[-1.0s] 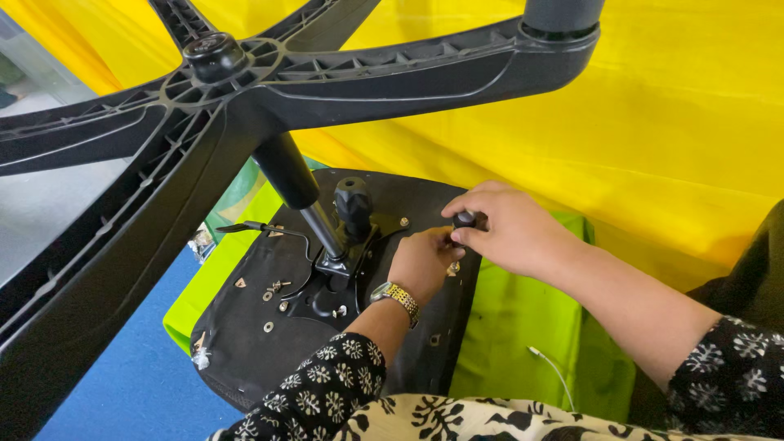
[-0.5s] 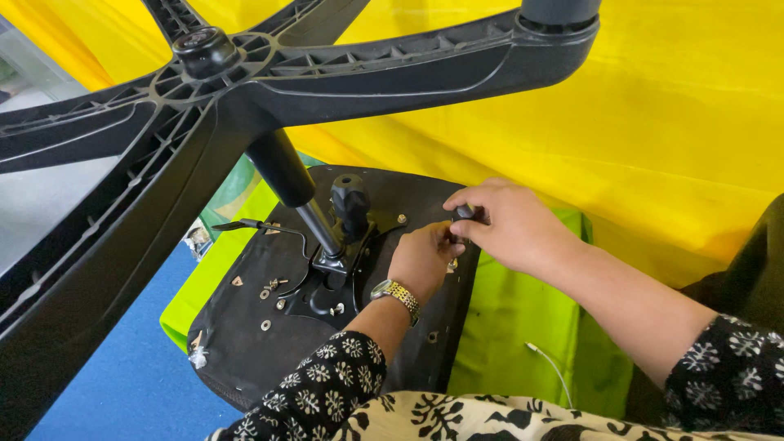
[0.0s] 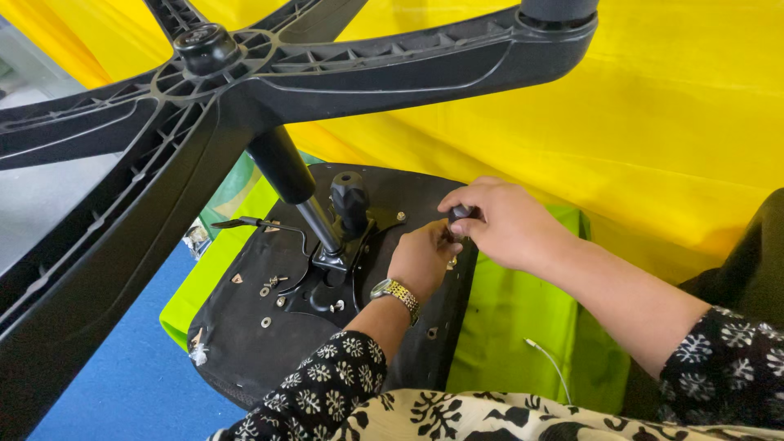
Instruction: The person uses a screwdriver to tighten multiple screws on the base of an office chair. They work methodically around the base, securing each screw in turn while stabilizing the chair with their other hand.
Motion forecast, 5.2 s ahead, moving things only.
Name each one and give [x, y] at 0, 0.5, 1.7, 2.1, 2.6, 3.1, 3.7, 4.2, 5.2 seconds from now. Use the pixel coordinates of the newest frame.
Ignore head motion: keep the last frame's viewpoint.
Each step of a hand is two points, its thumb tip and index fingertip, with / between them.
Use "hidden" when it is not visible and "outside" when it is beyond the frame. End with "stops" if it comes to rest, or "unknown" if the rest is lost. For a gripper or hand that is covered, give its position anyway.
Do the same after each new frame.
right hand: [457, 228]/[446, 207] [459, 231]/[438, 218] [454, 237]/[449, 213] [455, 240]/[444, 212] [449, 238]/[443, 209] [461, 219]/[449, 200] [459, 220]/[449, 204] [456, 220]/[448, 203] [470, 215]/[459, 201]

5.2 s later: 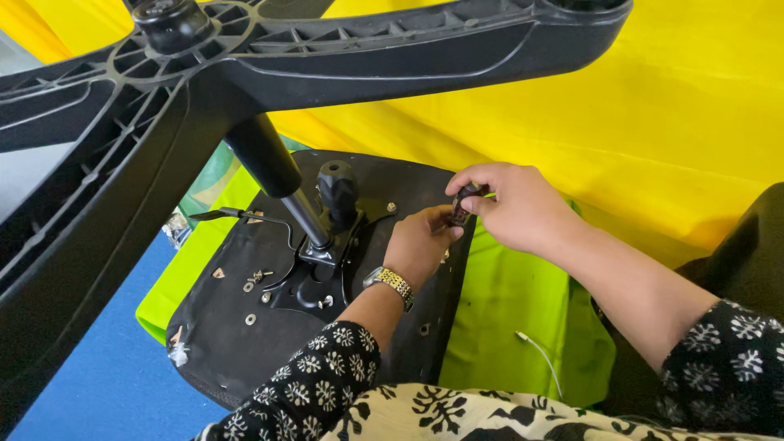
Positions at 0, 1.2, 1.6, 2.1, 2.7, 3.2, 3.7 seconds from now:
left hand: [459, 233]/[454, 215] [443, 293]/[447, 237] [442, 297]/[442, 242] [439, 307]/[444, 250] [440, 308]/[446, 251] [442, 310]/[438, 247] [438, 315]/[440, 253]
right hand: [464, 206]/[453, 192] [461, 205]/[456, 177] [469, 201]/[465, 172] [452, 203]/[451, 182] [448, 204]/[450, 184] [444, 209]/[439, 188] [442, 209]/[442, 178]

